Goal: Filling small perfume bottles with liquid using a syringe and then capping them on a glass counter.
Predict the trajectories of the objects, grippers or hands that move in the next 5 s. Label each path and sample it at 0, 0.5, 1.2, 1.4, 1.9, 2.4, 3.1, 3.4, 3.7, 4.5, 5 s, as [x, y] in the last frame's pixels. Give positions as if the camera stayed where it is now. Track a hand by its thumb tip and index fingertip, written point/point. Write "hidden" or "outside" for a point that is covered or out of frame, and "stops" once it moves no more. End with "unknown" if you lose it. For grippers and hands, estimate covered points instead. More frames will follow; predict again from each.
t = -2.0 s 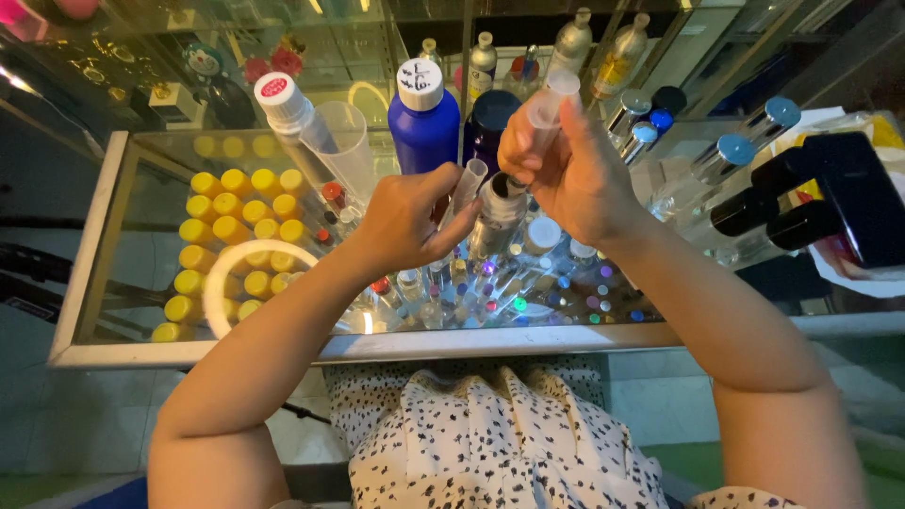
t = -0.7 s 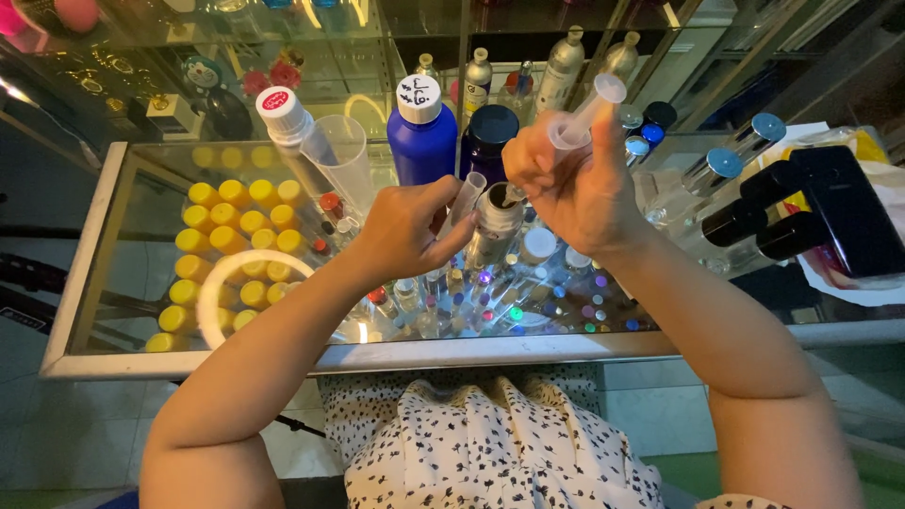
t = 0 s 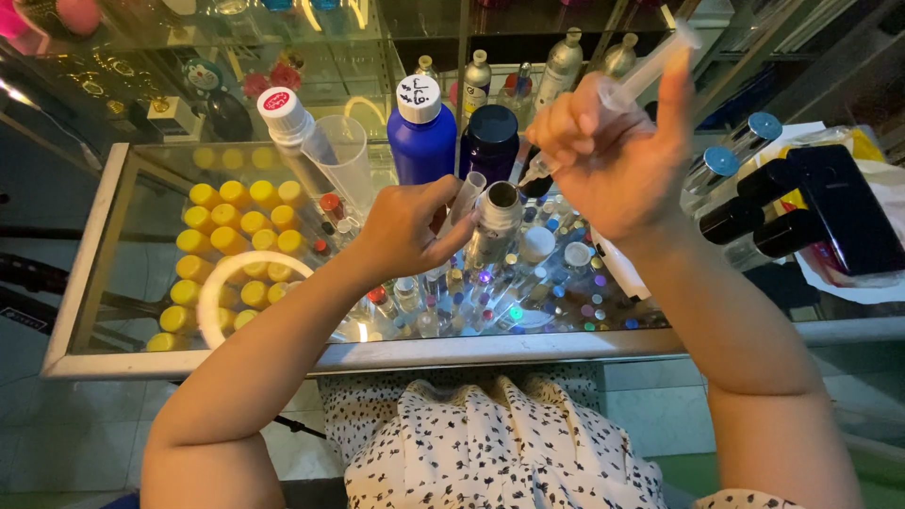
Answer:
clear plastic syringe with long needle: [594, 113] [704, 74] [660, 87] [659, 87] [659, 93] [658, 95] [656, 96] stops
right hand: [685, 71]/[597, 142] [864, 24]/[751, 78] [807, 36]/[696, 102] [801, 33]/[693, 102] [804, 38]/[690, 106] [800, 40]/[691, 105] [796, 38]/[692, 108] [791, 38]/[691, 105] [788, 40]/[689, 107] [788, 39]/[688, 109] [779, 38]/[687, 109]

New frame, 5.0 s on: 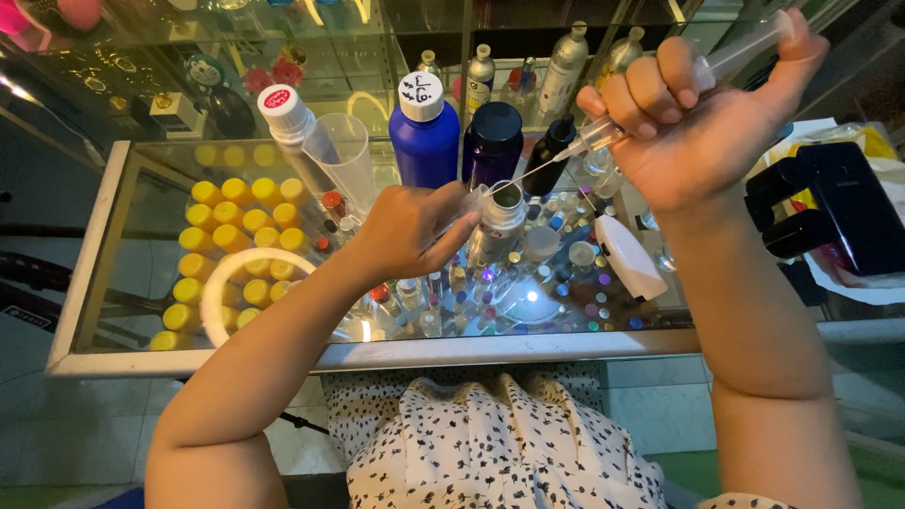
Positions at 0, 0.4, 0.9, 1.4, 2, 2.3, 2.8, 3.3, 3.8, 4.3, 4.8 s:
right hand: [791, 36]/[695, 108] [789, 35]/[696, 108] [784, 33]/[694, 108] [783, 35]/[695, 107] [778, 34]/[691, 108] [779, 40]/[690, 108] [771, 40]/[689, 109] stops

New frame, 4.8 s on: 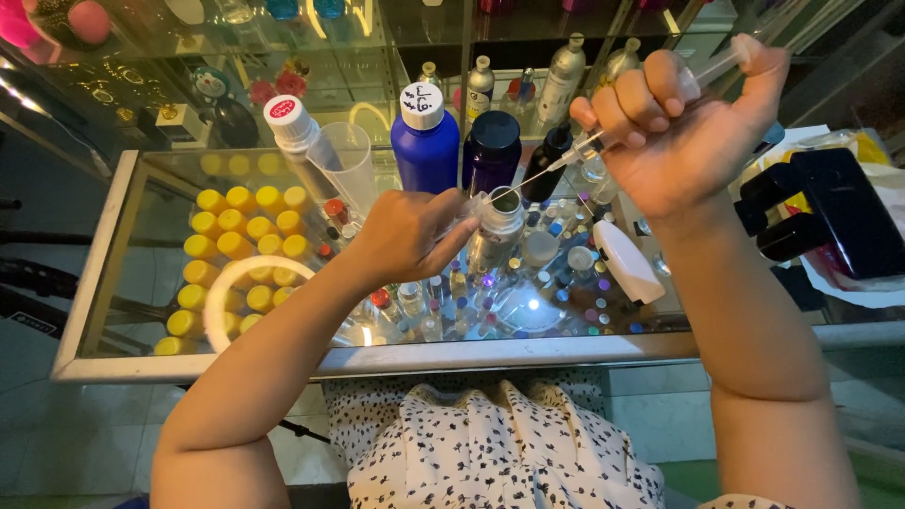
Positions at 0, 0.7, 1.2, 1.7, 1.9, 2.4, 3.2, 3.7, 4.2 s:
clear plastic syringe with long needle: [648, 110] [645, 110] [646, 110] [644, 109] [643, 111] [639, 108] [639, 114] [757, 202] [477, 289]
narrow clear graduated cylinder: [458, 222] [457, 219] [456, 220] [456, 219] [456, 220] [456, 218] [455, 218] [435, 202] [398, 184]
left hand: [474, 227]/[451, 225] [472, 226]/[449, 224] [471, 226]/[450, 223] [472, 224]/[449, 224] [472, 225]/[449, 224] [472, 225]/[451, 221] [470, 225]/[449, 221] [452, 203]/[431, 210] [414, 173]/[406, 192]
right hand: [750, 49]/[683, 120] [748, 54]/[679, 119] [744, 53]/[678, 117] [742, 50]/[680, 116] [740, 50]/[679, 116] [727, 50]/[676, 113] [717, 59]/[675, 114] [823, 213]/[797, 163] [474, 321]/[436, 279]

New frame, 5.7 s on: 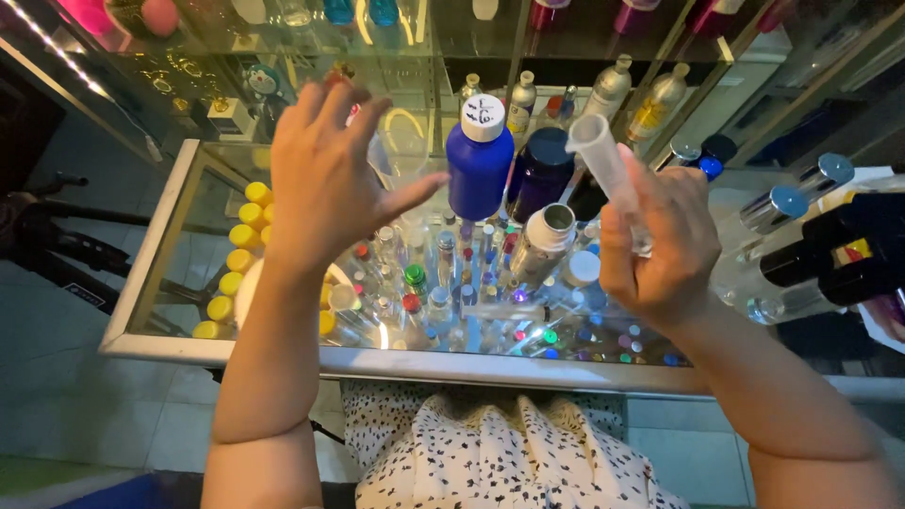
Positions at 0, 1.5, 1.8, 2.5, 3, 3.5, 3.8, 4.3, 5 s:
narrow clear graduated cylinder: [611, 177] [561, 160] [561, 162] stops
translucent conical measuring cup: [379, 177] [501, 222] stops
left hand: [451, 175]/[388, 107] [517, 245]/[499, 191] stops
right hand: [615, 208]/[627, 159] [593, 152]/[596, 138] [599, 153]/[597, 137] stops

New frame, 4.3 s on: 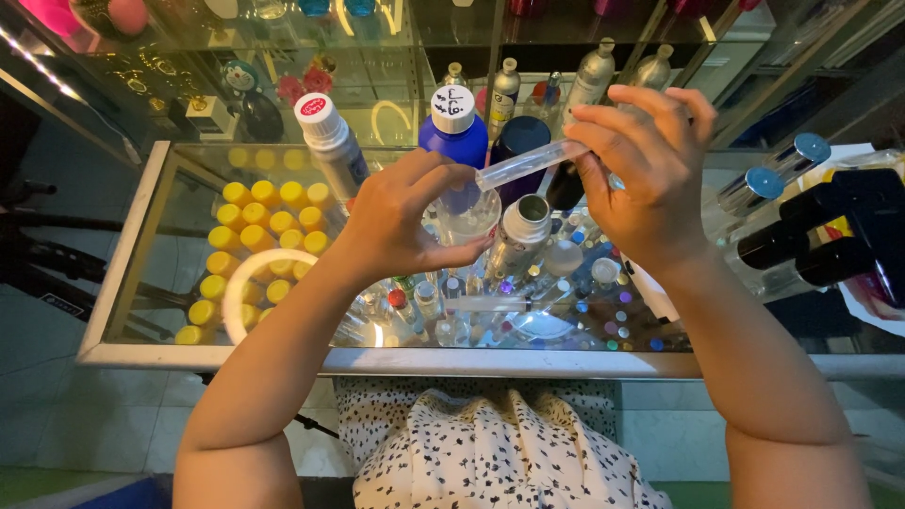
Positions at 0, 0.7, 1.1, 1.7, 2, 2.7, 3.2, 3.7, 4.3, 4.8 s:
right hand: [575, 137]/[570, 129] [575, 137]/[569, 130] [571, 139]/[568, 131] [567, 140]/[565, 136] [566, 142]/[564, 138] [562, 138]/[560, 139] [562, 139]/[566, 134] [559, 139]/[566, 133] [563, 143]/[558, 143] [559, 140]/[563, 142]

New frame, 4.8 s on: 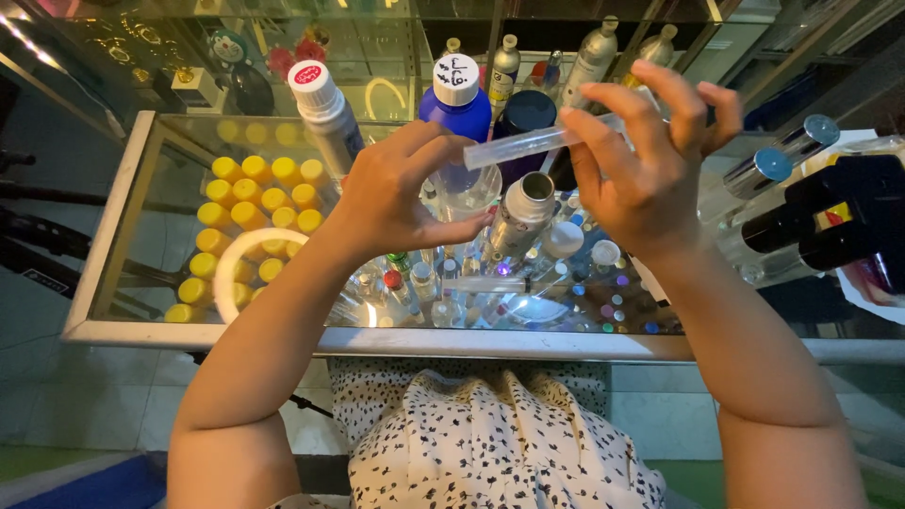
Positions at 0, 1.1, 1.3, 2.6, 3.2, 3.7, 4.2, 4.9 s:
narrow clear graduated cylinder: [529, 143] [612, 134] [677, 140] [426, 150] [428, 162] [426, 193] stops
translucent conical measuring cup: [464, 194] [366, 153] [335, 145] [376, 159] [369, 154] [315, 183] stops
small translucent bottle stopper: [605, 253] [605, 253] [605, 253] hidden hidden hidden hidden [565, 172]
left hand: [492, 214]/[467, 162] [333, 168]/[334, 14] [285, 146]/outside [381, 179]/[391, 83] [375, 187]/[385, 81] [298, 188]/[283, 81] [564, 231]/[542, 140] [549, 234]/[535, 183]
right hand: [566, 116]/[570, 118] [619, 126]/[623, 96] [632, 130]/[650, 94] [423, 178]/[428, 166] [420, 183]/[433, 155] [610, 187]/[615, 162] [574, 253]/[577, 231] [552, 190]/[551, 155]

